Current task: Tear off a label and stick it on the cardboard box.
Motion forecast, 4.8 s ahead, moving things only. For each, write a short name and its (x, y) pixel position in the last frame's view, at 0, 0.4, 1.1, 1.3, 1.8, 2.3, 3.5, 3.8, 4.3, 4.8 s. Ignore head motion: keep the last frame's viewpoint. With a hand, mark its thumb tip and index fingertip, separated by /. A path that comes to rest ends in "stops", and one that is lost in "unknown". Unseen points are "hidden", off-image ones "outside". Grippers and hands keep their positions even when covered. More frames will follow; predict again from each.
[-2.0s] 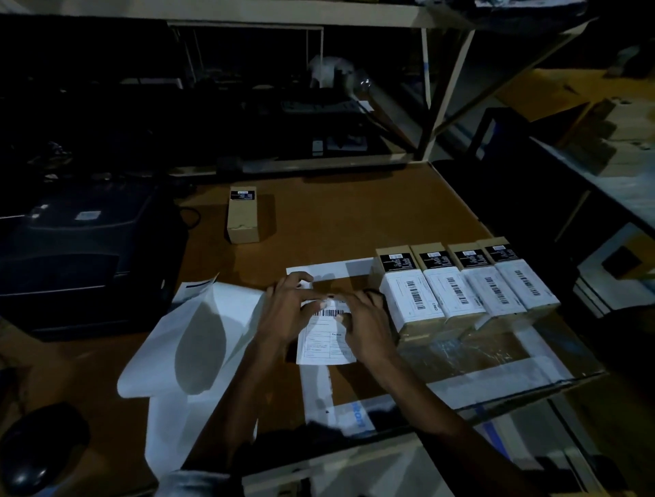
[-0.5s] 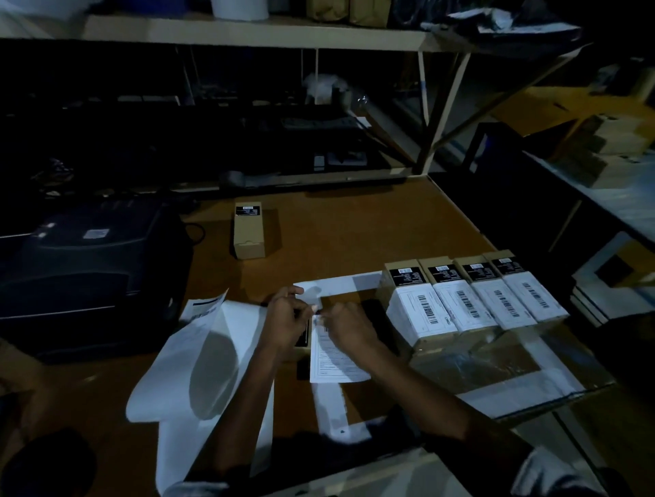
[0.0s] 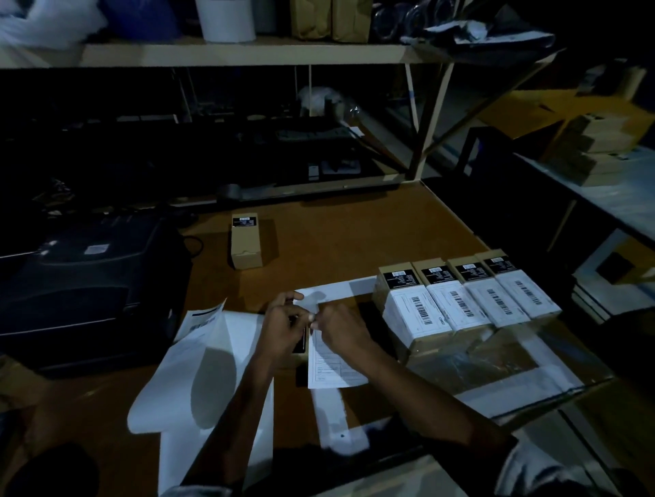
small cardboard box: (310, 346) (312, 346) (327, 353) (329, 353) (331, 354) (322, 340) stops
white barcode label: (334, 358) (332, 357) (333, 359) (336, 359) (340, 356) (334, 313) (330, 322) (327, 320) (330, 328) (335, 328)
left hand: (308, 316)/(313, 319) (310, 318)/(307, 316) (309, 319)/(310, 320) (304, 343)/(310, 316) (303, 366)/(313, 333) (299, 331)/(315, 311) (324, 347)/(328, 318) (326, 348)/(330, 315) (324, 345)/(331, 316) (323, 346)/(311, 345)
right hand: (315, 327)/(317, 326) (337, 329)/(337, 329) (352, 350)/(357, 326) (362, 369)/(360, 329) (379, 383)/(360, 336) (360, 335)/(357, 323) (346, 346)/(338, 304) (345, 347)/(335, 307) (347, 340)/(335, 311) (357, 360)/(347, 334)

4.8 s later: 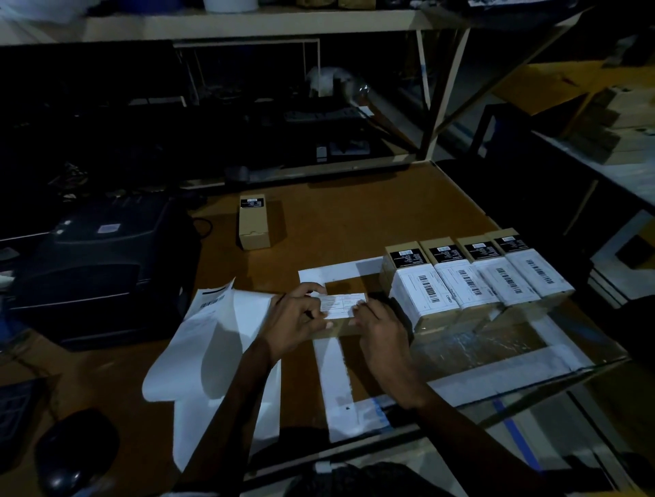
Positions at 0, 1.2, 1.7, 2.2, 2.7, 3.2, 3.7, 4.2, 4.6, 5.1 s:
small cardboard box: (330, 318) (330, 318) (329, 309) (320, 310) (322, 311) (327, 312) (330, 310) (331, 313) (328, 315) (316, 310)
left hand: (329, 323)/(317, 322) (331, 316)/(319, 308) (329, 319)/(311, 291) (322, 321)/(307, 286) (329, 331)/(307, 283) (330, 331)/(310, 287) (327, 331)/(311, 291) (331, 321)/(313, 287) (323, 321)/(318, 287) (317, 327)/(307, 279)
right hand: (363, 338)/(354, 312) (372, 320)/(360, 306) (317, 349)/(322, 300) (301, 326)/(315, 291) (338, 313)/(356, 283) (320, 346)/(336, 307) (322, 346)/(325, 313) (345, 318)/(359, 300) (356, 321)/(347, 288) (319, 316)/(320, 298)

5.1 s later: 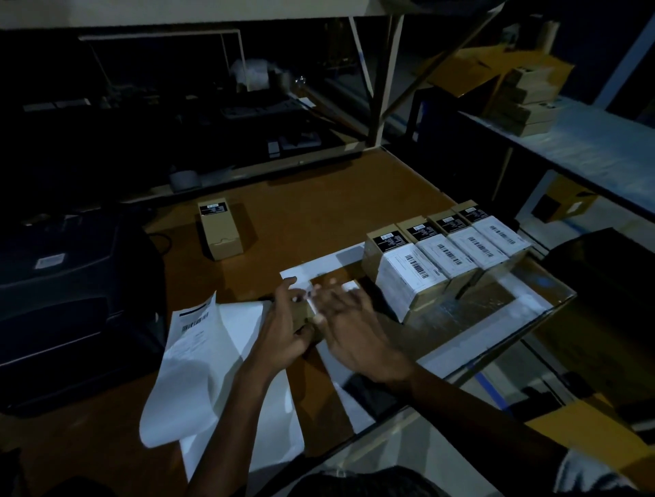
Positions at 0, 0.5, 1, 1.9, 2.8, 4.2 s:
small cardboard box: (315, 307) (320, 312) (331, 316) (337, 267) (345, 299) (381, 281)
white barcode label: (330, 295) (329, 305) (339, 316) (355, 270) (356, 305) (387, 287)
left hand: (319, 325)/(299, 278) (323, 341)/(294, 276) (304, 338)/(320, 277) (325, 279)/(322, 265) (344, 300)/(312, 276) (379, 294)/(364, 260)
right hand: (321, 313)/(315, 295) (350, 300)/(346, 281) (353, 319)/(367, 298) (376, 295)/(398, 258) (363, 334)/(381, 309) (391, 315)/(387, 287)

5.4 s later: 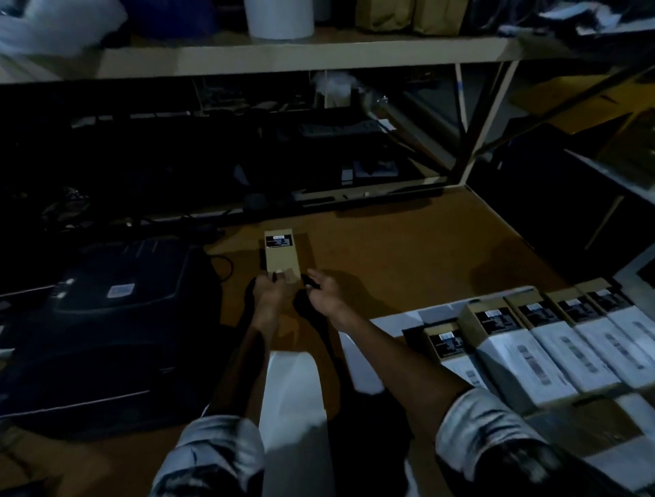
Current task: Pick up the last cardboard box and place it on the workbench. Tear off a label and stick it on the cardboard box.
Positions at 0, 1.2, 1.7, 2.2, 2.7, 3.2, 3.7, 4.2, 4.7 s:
small cardboard box: (281, 256) (368, 386) (386, 413) (388, 441) (382, 444) stops
white barcode label: (247, 373) (247, 373) (247, 373) (247, 373) (249, 378) (236, 354) (243, 305) (230, 280) (223, 280)
white label backing strip: (295, 420) (295, 420) (295, 420) (295, 420) (277, 472) (265, 476) outside outside outside
left hand: (279, 270)/(277, 275) (312, 362)/(298, 350) (343, 411)/(311, 395) (353, 442)/(321, 422) (235, 437)/(235, 425) (199, 432)/(199, 416) (234, 424)/(230, 401) (237, 407)/(240, 383) (213, 396)/(221, 388)
right hand: (310, 289)/(308, 271) (404, 365)/(405, 357) (418, 385)/(402, 363) (419, 415)/(408, 385) (289, 426)/(281, 431) (217, 459)/(218, 458) (239, 432)/(231, 416) (251, 409)/(240, 411) (253, 412)/(243, 414)

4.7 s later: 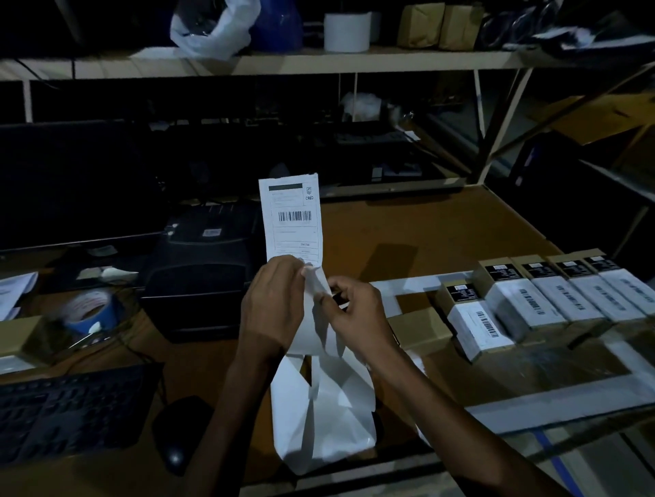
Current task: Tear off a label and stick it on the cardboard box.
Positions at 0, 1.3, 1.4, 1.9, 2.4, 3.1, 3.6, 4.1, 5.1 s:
white barcode label: (293, 220) (247, 175) (266, 182) (339, 214) (399, 223) (411, 293) (422, 318) (407, 334) (411, 338)
white label backing strip: (321, 379) (318, 366) (319, 367) (339, 345) stops
left hand: (300, 270)/(302, 270) (180, 152)/(172, 156) (197, 160)/(188, 164) (308, 214)/(306, 212) (394, 263)/(389, 252) (422, 255)/(418, 257) (433, 271)/(429, 274) (409, 293)/(405, 296) (413, 302)/(409, 302)
right hand: (321, 292)/(314, 293) (334, 316)/(338, 311) (322, 302)/(334, 285) (377, 208)/(332, 228) (407, 237)/(397, 237) (431, 311)/(431, 303) (437, 334)/(436, 346) (423, 355)/(428, 363) (428, 353)/(440, 351)

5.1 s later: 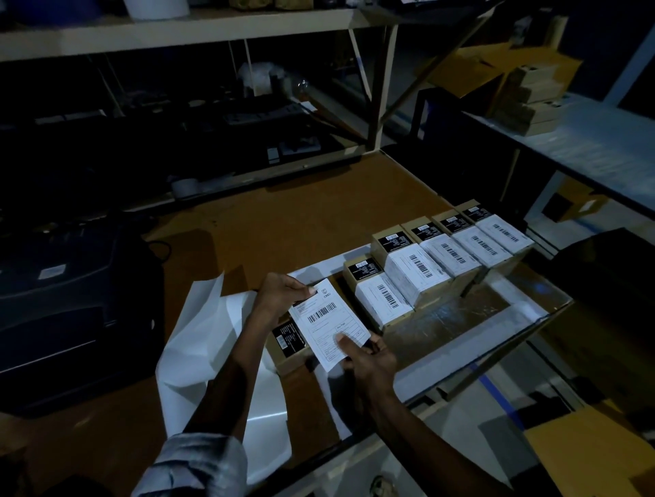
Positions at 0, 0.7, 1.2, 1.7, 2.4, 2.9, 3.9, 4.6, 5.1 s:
white barcode label: (329, 324) (329, 326) (329, 327) (331, 328) (327, 327) (315, 322) (315, 323) (318, 325) (315, 318)
left hand: (315, 293)/(311, 294) (316, 295)/(311, 293) (316, 299)/(311, 296) (321, 302)/(314, 304) (297, 318)/(283, 289) (312, 353)/(288, 312) (313, 356)/(281, 311) (313, 350)/(289, 319) (303, 358)/(284, 320)
right hand: (335, 343)/(349, 335) (335, 346)/(348, 336) (336, 346)/(348, 336) (336, 346)/(348, 337) (340, 353)/(350, 343) (308, 325)/(316, 294) (308, 322)/(314, 297) (329, 321)/(325, 309) (306, 338)/(325, 305)

